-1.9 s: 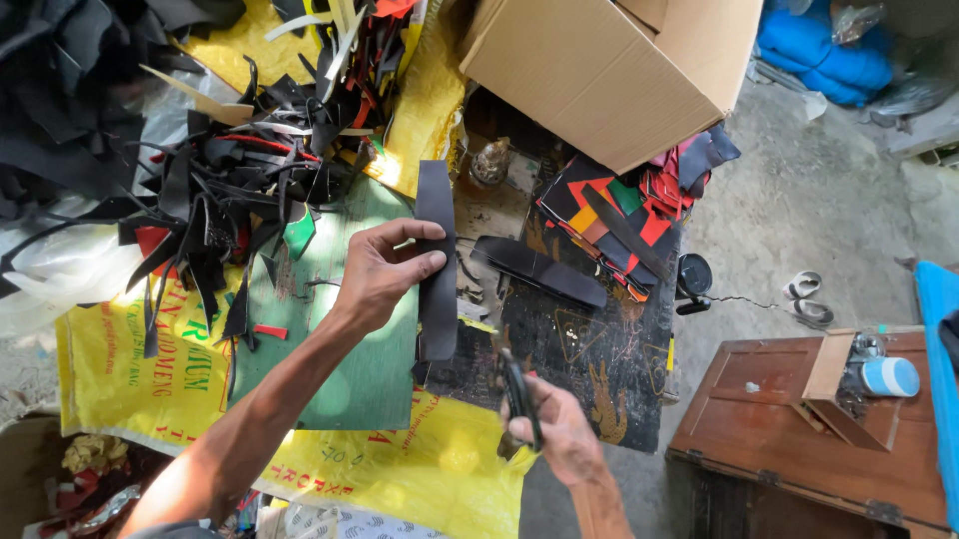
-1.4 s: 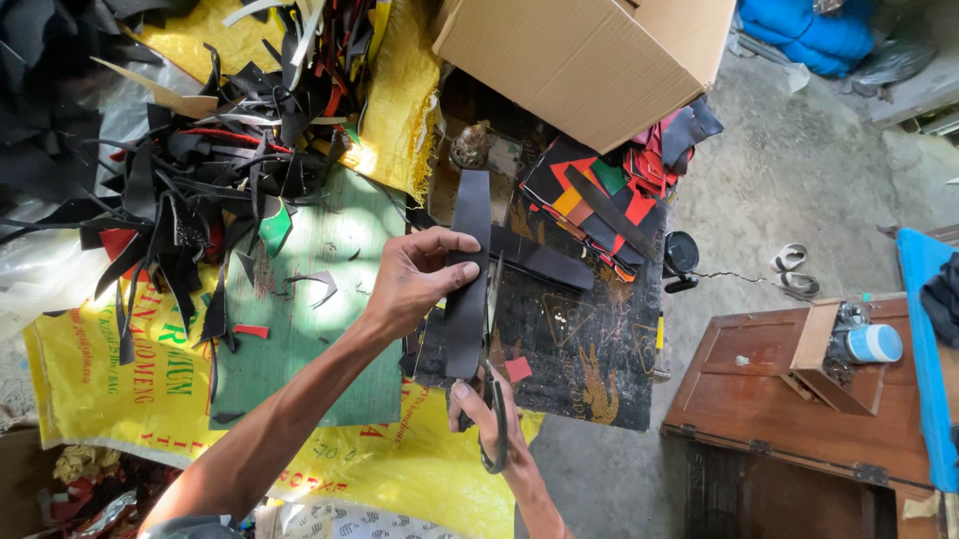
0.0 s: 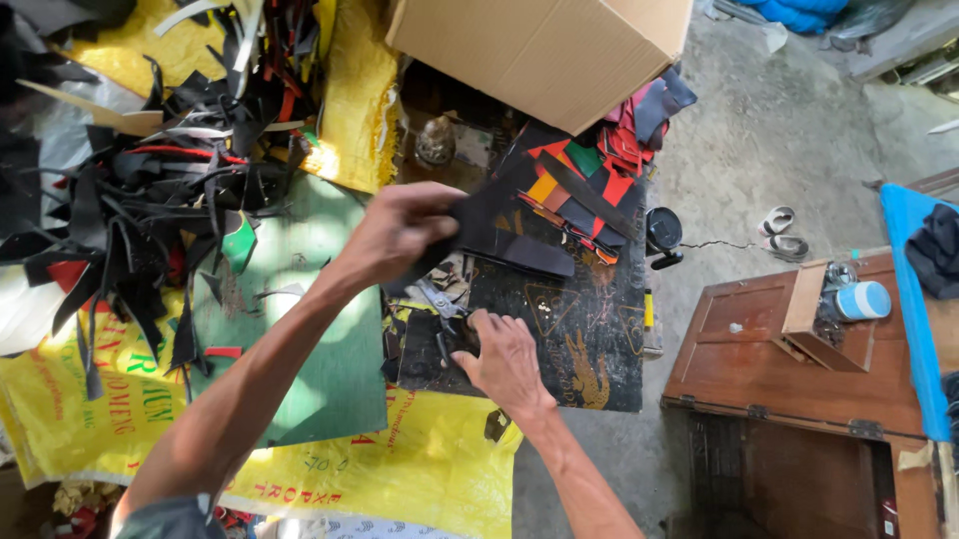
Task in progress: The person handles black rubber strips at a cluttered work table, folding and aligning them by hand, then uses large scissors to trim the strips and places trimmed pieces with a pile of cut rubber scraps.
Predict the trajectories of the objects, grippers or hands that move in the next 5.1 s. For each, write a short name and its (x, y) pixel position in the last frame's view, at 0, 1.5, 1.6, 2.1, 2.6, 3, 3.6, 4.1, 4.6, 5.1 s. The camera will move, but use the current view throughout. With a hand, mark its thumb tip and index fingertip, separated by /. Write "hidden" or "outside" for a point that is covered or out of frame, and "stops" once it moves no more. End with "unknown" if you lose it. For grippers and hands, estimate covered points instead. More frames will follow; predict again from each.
stack of black rubber strips: (514, 252) (545, 280) (544, 281) (545, 284) (549, 283) (545, 283) (546, 273) (570, 256) (602, 185) (595, 187)
left hand: (453, 227)/(470, 200) (518, 271)/(547, 253) (511, 274)/(542, 251) (517, 274)/(548, 246) (524, 274)/(557, 243) (524, 273)/(556, 243) (532, 263)/(558, 232) (545, 233)/(560, 201) (604, 123)/(588, 112) (523, 147)/(519, 131)
right hand: (455, 356)/(472, 329) (564, 305)/(569, 266) (561, 304)/(571, 276) (568, 282)/(567, 276) (583, 273)/(576, 269) (565, 283)/(566, 275) (567, 292)/(572, 252) (614, 276)/(626, 252) (651, 187)/(656, 177) (682, 234)/(678, 233)

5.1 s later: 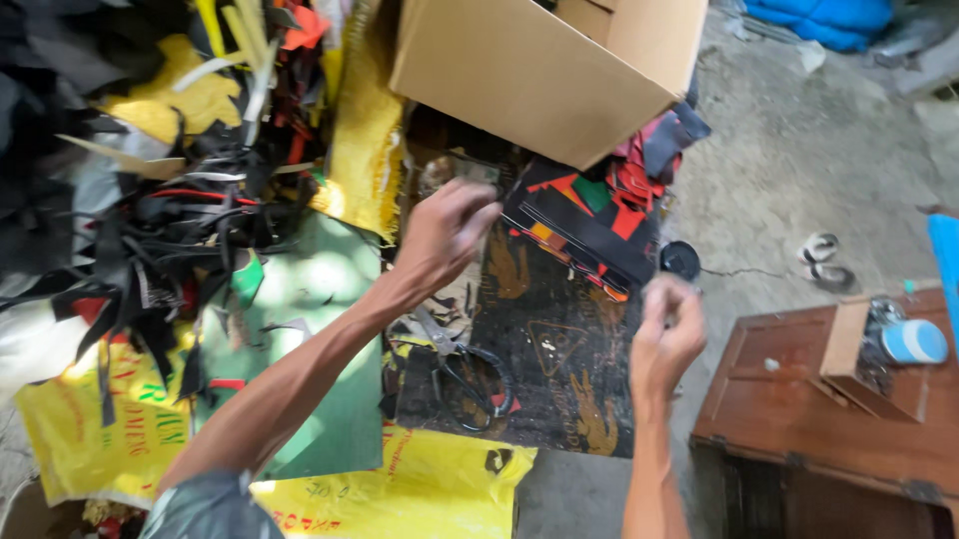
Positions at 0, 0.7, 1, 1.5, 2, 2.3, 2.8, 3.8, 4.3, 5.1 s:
large black-handled scissors: (456, 359) (457, 354) (482, 360) (486, 366) (461, 345) (461, 345) (461, 345) (487, 355) (452, 352) (305, 317)
small tapered black rubber scrap: hidden hidden hidden hidden hidden (354, 245) (360, 258) (424, 45) hidden hidden
tangled bunch of multicolored rubber scraps: (277, 75) (277, 75) (277, 75) (277, 75) (277, 75) (277, 75) (277, 75) (277, 75) (277, 75) (277, 53)
left hand: (495, 209)/(493, 194) (414, 211)/(409, 143) (453, 204)/(472, 160) (220, 291)/(219, 259) (215, 425)/(211, 405) (185, 387)/(181, 359) (237, 325)/(244, 309) (389, 44)/(393, 30) (155, 158)/(141, 131) (269, 12)/outside
right hand: (656, 290)/(653, 288) (478, 400)/(490, 370) (497, 402)/(516, 376) (492, 398)/(500, 377) (293, 240)/(305, 200) (369, 218)/(371, 207) (363, 275)/(384, 245) (510, 410)/(530, 370) (453, 429)/(454, 393) (329, 383)/(341, 353)

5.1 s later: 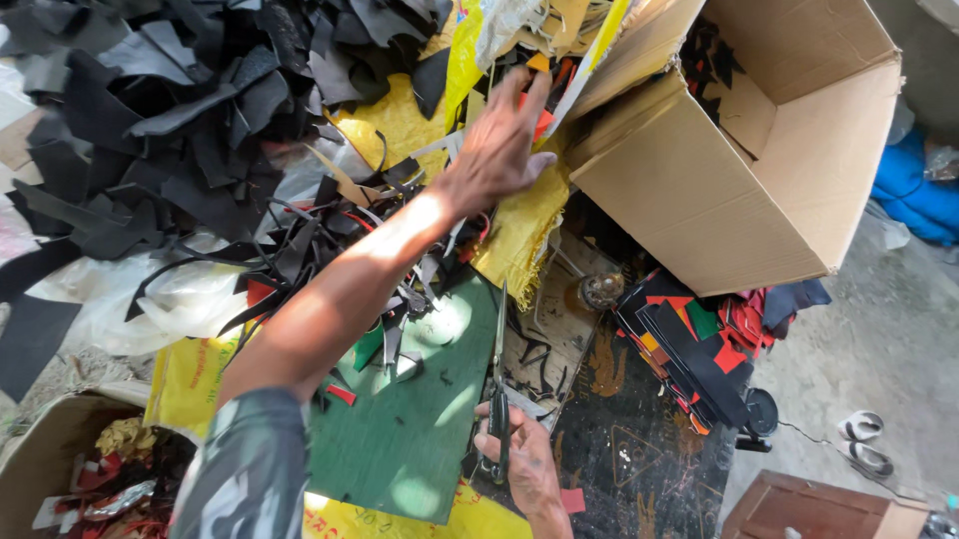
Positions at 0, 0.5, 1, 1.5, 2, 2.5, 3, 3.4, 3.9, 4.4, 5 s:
large black-handled scissors: (499, 392) (510, 384) (508, 414) (523, 433) (560, 437) (581, 461) (560, 482) stops
tangled bunch of multicolored rubber scraps: (500, 146) (507, 141) (469, 244) (455, 323) (456, 341) (457, 352) (436, 350) (428, 356) stops
red-orange rubber piece: hidden hidden hidden (496, 306) (495, 314) (506, 336) (494, 344) (514, 363) outside outside outside
short black rubber strip: hidden hidden hidden hidden hidden hidden hidden hidden hidden (495, 314) (463, 350)
left hand: (558, 158)/(549, 67) (515, 144)/(519, 105) (476, 269)/(489, 234) (452, 340)/(470, 303) (447, 389)/(445, 374) (470, 416)/(481, 382) (400, 381)/(412, 366) (471, 402)/(475, 325) outside outside/(129, 538) (394, 365)/(399, 342)
right hand: (478, 444)/(482, 416) (488, 438)/(486, 410) (486, 461)/(484, 430) (498, 473)/(500, 439) (530, 479)/(539, 450) (575, 495)/(596, 468) (484, 331)/(516, 300) (525, 352)/(537, 328) (481, 349)/(483, 323) (477, 355)/(478, 325) (468, 326)/(461, 316)

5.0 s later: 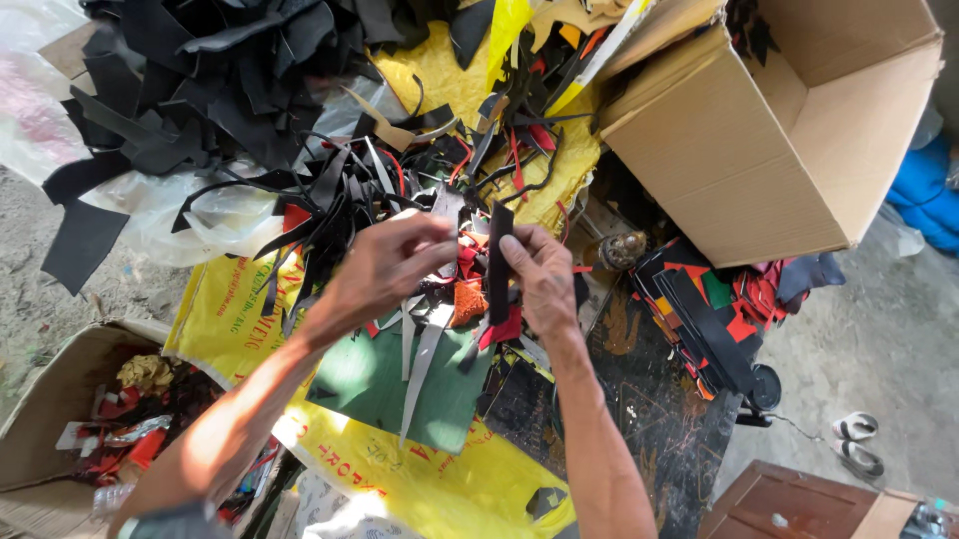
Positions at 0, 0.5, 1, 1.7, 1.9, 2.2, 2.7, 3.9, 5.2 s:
large black-handled scissors: (580, 365) (580, 365) (580, 365) (580, 365) (580, 365) (580, 365) hidden (578, 393) (519, 396)
tangled bunch of multicolored rubber scraps: (457, 287) (457, 287) (457, 287) (453, 268) (453, 267) (449, 261) (460, 279) (493, 329) (493, 329)
short black rubber strip: (499, 262) (461, 216) hidden hidden hidden hidden hidden hidden hidden
pointed dark rubber scrap: hidden hidden hidden hidden hidden hidden hidden (494, 196) (568, 268)
left hand: (446, 259)/(448, 245) (451, 157)/(442, 176) outside (403, 193)/(406, 171) (404, 164)/(404, 154) (419, 109)/(400, 69) (493, 228)/(498, 214) (445, 226)/(468, 223) (520, 298)/(524, 279)
right hand: (505, 240)/(498, 234) (478, 296)/(473, 300) (467, 275)/(468, 266) (493, 249)/(501, 215) (472, 283)/(473, 236) (466, 265)/(483, 218) (517, 242)/(535, 215) (564, 438)/(574, 409) (484, 414)/(485, 420)

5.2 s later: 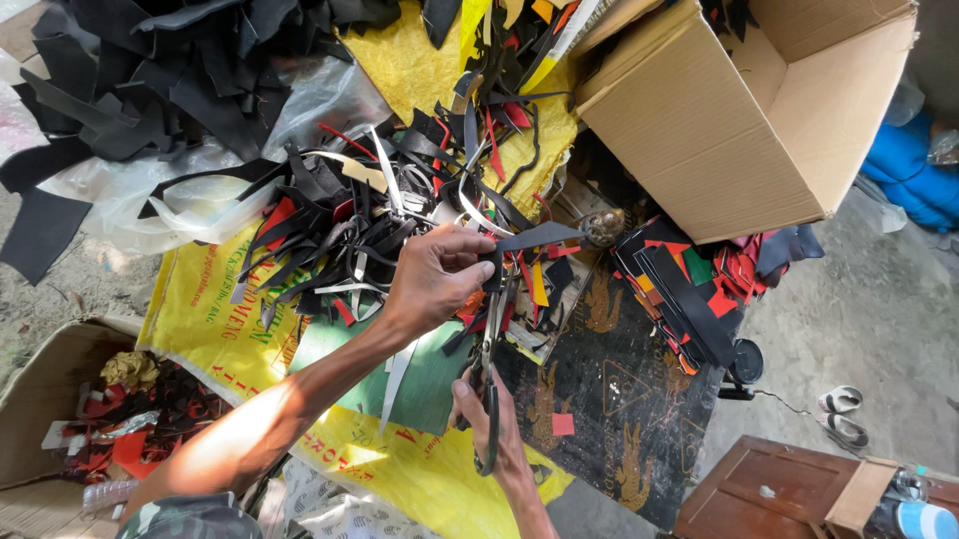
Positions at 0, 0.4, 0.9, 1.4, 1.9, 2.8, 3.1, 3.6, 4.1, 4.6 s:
large black-handled scissors: (489, 359) (488, 354) (489, 355) (489, 354) (490, 355) (488, 355) (487, 356) (494, 362) (547, 323) (562, 302)
pointed dark rubber scrap: (536, 237) (541, 237) (538, 241) (539, 242) (542, 242) (541, 243) (541, 244) (554, 260) hidden hidden
small square black rubber piece: hidden hidden hidden hidden hidden hidden hidden (500, 290) (501, 296) (497, 325)
left hand: (491, 268)/(495, 249) (495, 270)/(498, 250) (493, 273)/(499, 251) (495, 273)/(499, 251) (496, 274)/(500, 252) (495, 275)/(499, 254) (493, 275)/(499, 254) (497, 295)/(505, 270) (495, 301)/(497, 261) (481, 326)/(482, 324)
right hand: (460, 383)/(462, 390) (458, 375)/(466, 383) (461, 377)/(466, 383) (468, 377)/(468, 386) (473, 381)/(469, 391) (469, 380)/(468, 399) (468, 379)/(468, 400) (471, 371)/(470, 390) (507, 333)/(492, 341) (519, 317)/(513, 317)

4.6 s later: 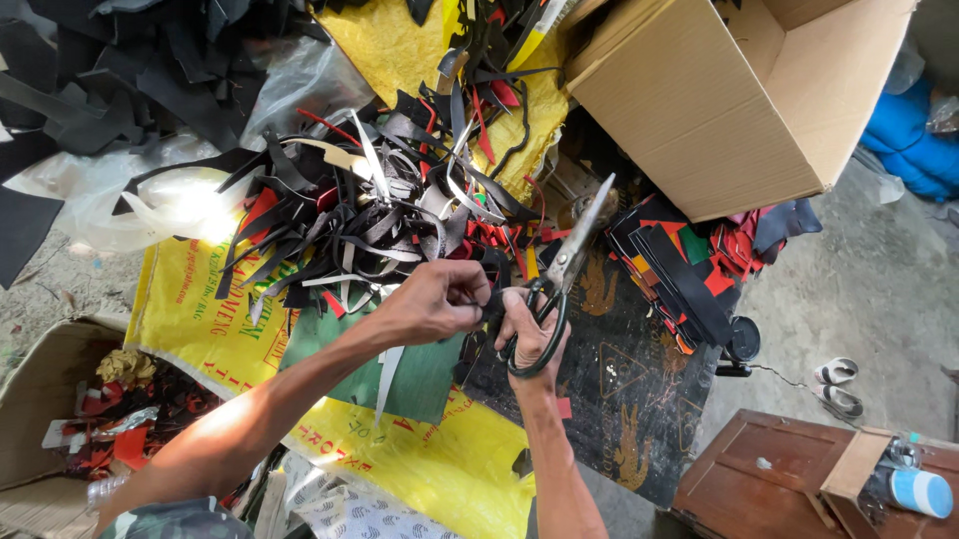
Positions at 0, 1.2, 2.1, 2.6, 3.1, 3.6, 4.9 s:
large black-handled scissors: (554, 281) (489, 333) (548, 356) (561, 356) (555, 359) (556, 311) (493, 316)
pointed dark rubber scrap: hidden hidden hidden hidden (548, 233) (508, 198) (502, 200)
small square black rubber piece: (491, 307) (486, 234) (494, 270) hidden hidden hidden hidden
left hand: (475, 309)/(477, 306) (485, 247)/(490, 214) (461, 285)/(478, 289) (621, 121)/(614, 123) (520, 241)/(545, 230) (496, 226)/(505, 189) (490, 239)/(500, 187)
right hand: (513, 298)/(507, 299) (456, 366)/(462, 352) (514, 372)/(517, 393) (529, 375)/(530, 395) (525, 373)/(525, 395) (512, 328)/(507, 334) (468, 342)/(469, 345)

